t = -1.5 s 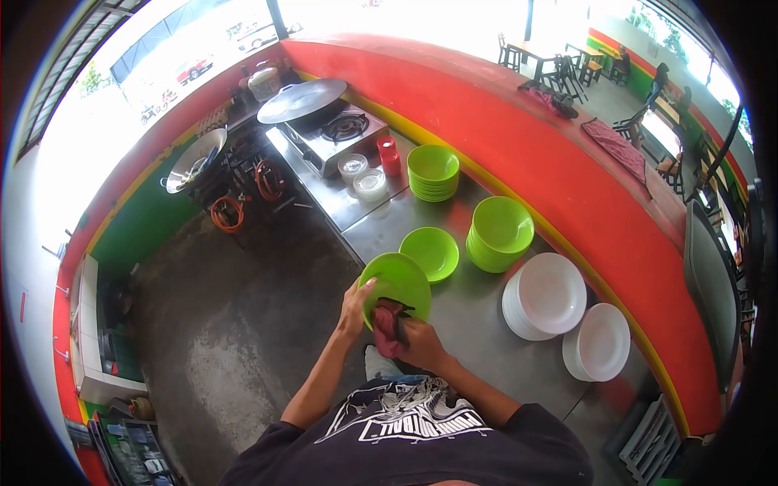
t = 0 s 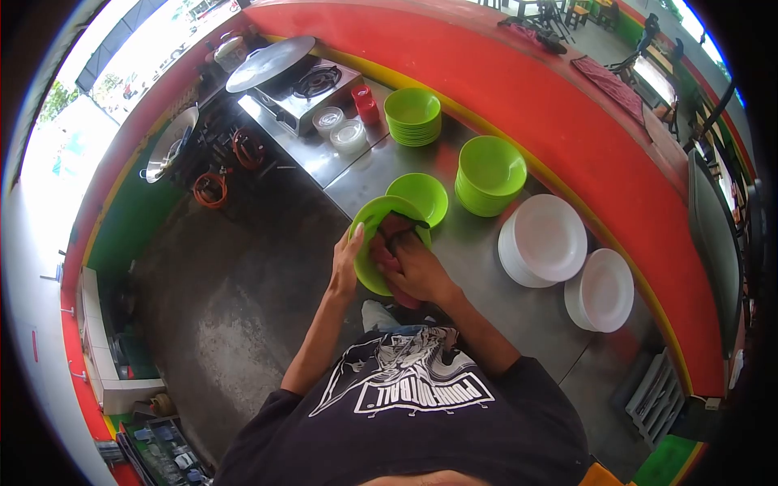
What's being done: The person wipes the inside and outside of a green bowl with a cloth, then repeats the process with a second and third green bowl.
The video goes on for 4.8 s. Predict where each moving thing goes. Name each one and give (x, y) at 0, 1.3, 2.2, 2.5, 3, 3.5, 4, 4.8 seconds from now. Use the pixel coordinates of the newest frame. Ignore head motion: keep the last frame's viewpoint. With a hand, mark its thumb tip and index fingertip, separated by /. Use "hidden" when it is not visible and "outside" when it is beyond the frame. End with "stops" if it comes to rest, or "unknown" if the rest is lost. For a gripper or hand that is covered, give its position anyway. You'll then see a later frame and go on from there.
pink and dark cloth: (391, 243) (385, 276) (452, 240) (424, 236) (432, 246) (399, 263) (393, 233) (450, 236)
green plastic bowl: (387, 241) (386, 234) (396, 243) (394, 264) (386, 253) (397, 235) (392, 280) (403, 241)
left hand: (359, 228)/(377, 225) (360, 228)/(374, 217) (352, 231)/(371, 232) (359, 228)/(377, 248) (345, 216)/(369, 230) (362, 221)/(388, 218) (372, 219)/(398, 236) (355, 218)/(376, 243)
right hand: (382, 270)/(390, 250) (388, 295)/(391, 281) (433, 241)/(438, 220) (409, 258)/(416, 225) (409, 273)/(416, 247) (391, 283)/(398, 254) (389, 260)/(393, 237) (456, 215)/(452, 208)

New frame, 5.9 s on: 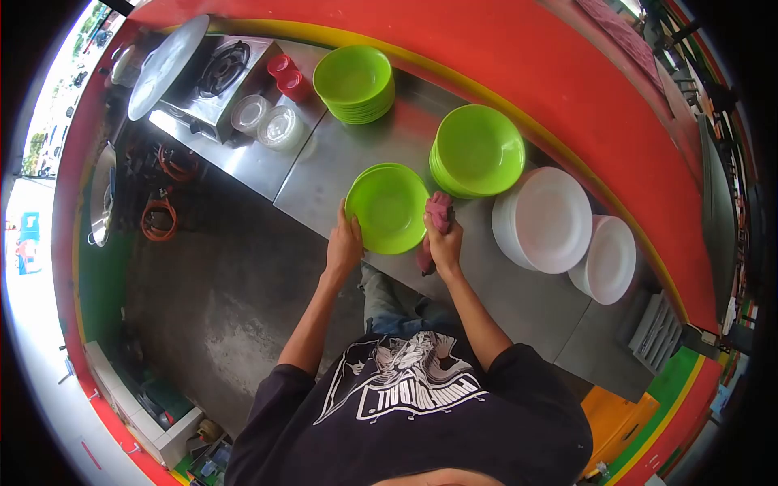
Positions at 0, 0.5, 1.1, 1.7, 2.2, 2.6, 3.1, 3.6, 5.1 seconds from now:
pink and dark cloth: (438, 216) (436, 213) (430, 213) (400, 173) (379, 84) (345, 176) (353, 267) (327, 367) (361, 336)
green plastic bowl: (353, 75) (353, 75) (354, 72) (345, 60) (323, 63) (340, 177) (376, 309) (342, 397) (356, 373)
left hand: (357, 218)/(344, 202) (360, 198)/(353, 178) (329, 88)/(321, 87) (321, 69)/(316, 57) (283, 51)/(303, 55) (301, 152)/(305, 156) (326, 288)/(326, 274) (295, 388)/(299, 369) (310, 367)/(309, 345)
right hand: (425, 218)/(427, 211) (424, 208)/(433, 204) (422, 204)/(441, 201) (398, 168)/(410, 167) (355, 103)/(369, 89) (350, 198)/(349, 181) (371, 284)/(367, 263) (351, 382)/(339, 371) (377, 357)/(367, 333)

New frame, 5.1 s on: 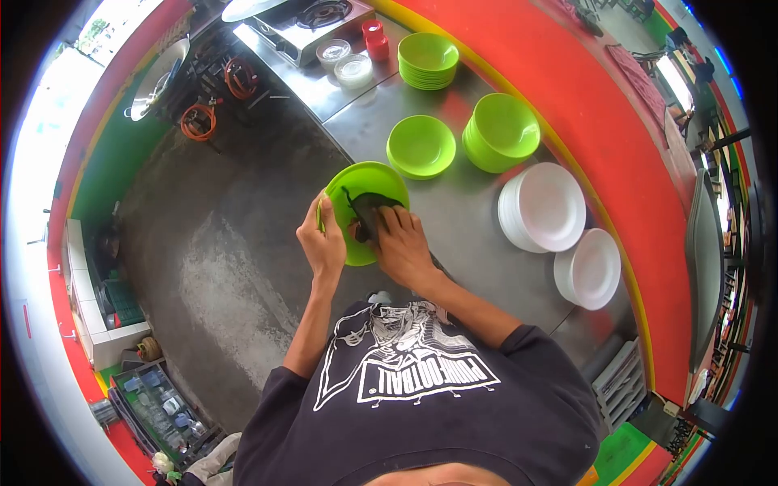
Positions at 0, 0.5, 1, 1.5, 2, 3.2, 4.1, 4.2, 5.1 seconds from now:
pink and dark cloth: (370, 213) (383, 184) (346, 151) (328, 144) (323, 138) (321, 132) (368, 115) (332, 107) (343, 110)
green plastic bowl: (363, 213) (393, 168) (346, 130) (327, 116) (314, 115) (309, 125) (324, 129) (317, 136) (323, 129)
left hand: (325, 195)/(327, 191) (362, 148)/(368, 147) (322, 102)/(325, 101) (310, 87)/(317, 90) (291, 102)/(313, 91) (298, 97)/(313, 100) (308, 105)/(322, 125) (316, 105)/(325, 130) (311, 100)/(327, 120)
right hand: (374, 241)/(377, 210) (364, 224)/(366, 202) (348, 175)/(349, 155) (339, 159)/(338, 143) (328, 156)/(332, 139) (299, 158)/(323, 141) (350, 119)/(357, 116) (320, 120)/(332, 113) (335, 112)/(341, 110)

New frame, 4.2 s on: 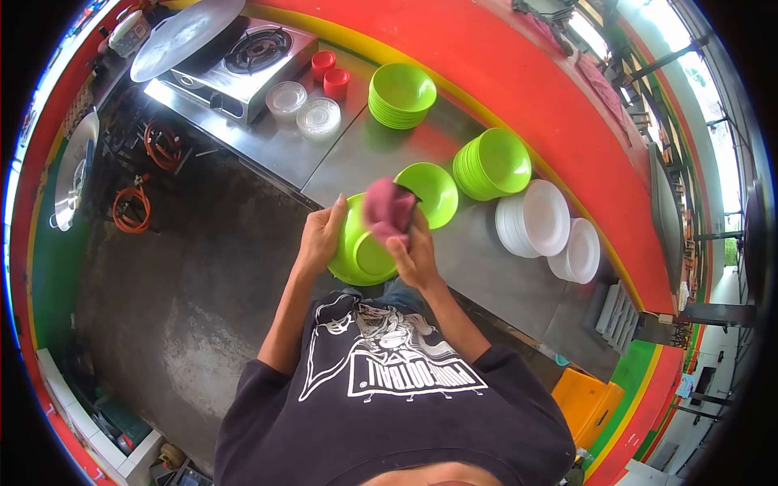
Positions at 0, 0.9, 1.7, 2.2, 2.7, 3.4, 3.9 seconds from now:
pink and dark cloth: (388, 210) (391, 206) (391, 209) (423, 228) (412, 214) (464, 246) (474, 230)
green plastic bowl: (366, 242) (367, 230) (372, 241) (378, 236) (385, 254) (422, 258) (428, 224)
left hand: (339, 197)/(354, 223) (334, 193)/(352, 209) (339, 200)/(361, 221) (337, 203)/(362, 222) (364, 212)/(376, 236) (386, 235)/(401, 224) (405, 204)/(401, 192)
right hand: (385, 233)/(387, 216) (389, 213)/(383, 203) (394, 208)/(389, 198) (432, 211)/(420, 205) (405, 227)/(404, 213) (463, 255)/(449, 238) (465, 223)/(466, 223)

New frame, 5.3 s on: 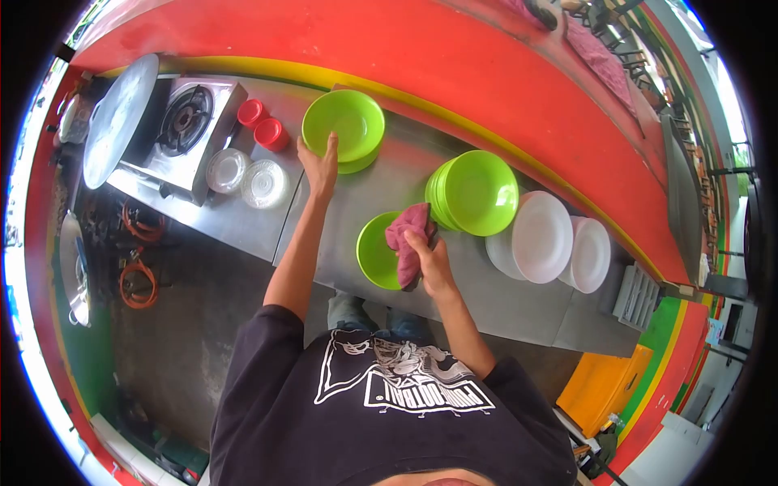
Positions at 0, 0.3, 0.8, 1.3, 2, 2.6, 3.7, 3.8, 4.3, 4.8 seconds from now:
pink and dark cloth: (410, 238) (400, 251) (389, 259) (340, 229) (395, 308) (369, 337) (357, 355) (351, 350) (363, 402) (369, 393)
green plastic bowl: (343, 125) (344, 124) (315, 114) (340, 255) (420, 346) (403, 366) (389, 384) (384, 393) (376, 399) (386, 393)
left hand: (326, 139)/(301, 134) (316, 130)/(299, 114) (292, 109)/(291, 92) (305, 219)/(314, 212) (379, 326)/(371, 307) (356, 357)/(350, 340) (339, 368)/(332, 349) (335, 378)/(327, 359) (318, 389)/(312, 368) (328, 386)/(325, 364)
right hand: (406, 233)/(404, 224) (396, 246)/(399, 234) (402, 247)/(408, 232) (356, 244)/(344, 224) (411, 317)/(400, 303) (384, 334)/(374, 333) (362, 354)/(350, 353) (368, 348)/(357, 345) (383, 412)/(359, 405) (388, 396)/(369, 402)

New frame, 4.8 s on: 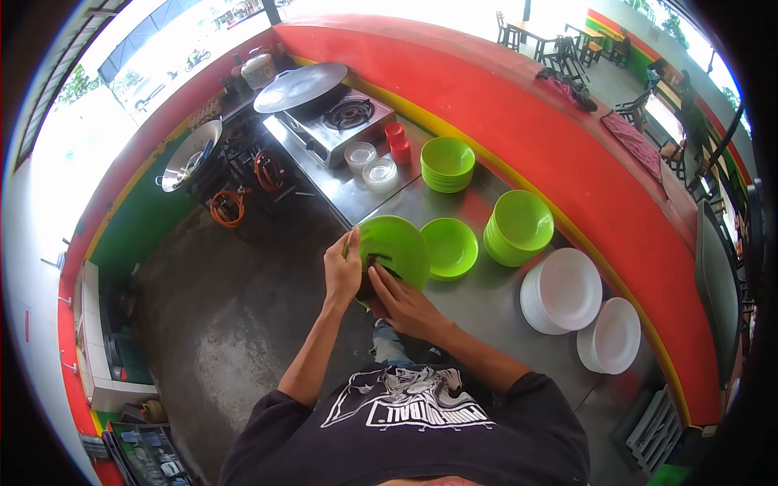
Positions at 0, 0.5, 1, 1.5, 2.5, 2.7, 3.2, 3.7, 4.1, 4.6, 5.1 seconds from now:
pink and dark cloth: (372, 282) (392, 298) (386, 311) (374, 310) (376, 286) (376, 281) (392, 279) (389, 282) (420, 287) (419, 259) (433, 258)
green plastic bowl: (390, 258) (390, 268) (381, 279) (370, 281) (371, 261) (378, 251) (386, 252) (395, 255) (390, 277) (398, 287) (394, 274)
left hand: (356, 230)/(360, 234) (364, 233)/(372, 241) (359, 272)/(369, 255) (348, 277)/(356, 259) (341, 254)/(354, 247) (357, 251)/(365, 241) (360, 238)/(374, 236) (368, 249)/(381, 247) (363, 249)/(378, 248) (365, 255)/(384, 274) (356, 240)/(376, 258)
right hand: (381, 312)/(369, 276) (397, 311)/(389, 292) (391, 319)/(385, 300) (379, 321)/(373, 303) (387, 301)/(380, 280) (383, 297)/(377, 274) (395, 289)/(395, 278) (396, 304)/(391, 282) (406, 303)/(405, 287) (415, 273)/(417, 250) (424, 284)/(430, 251)

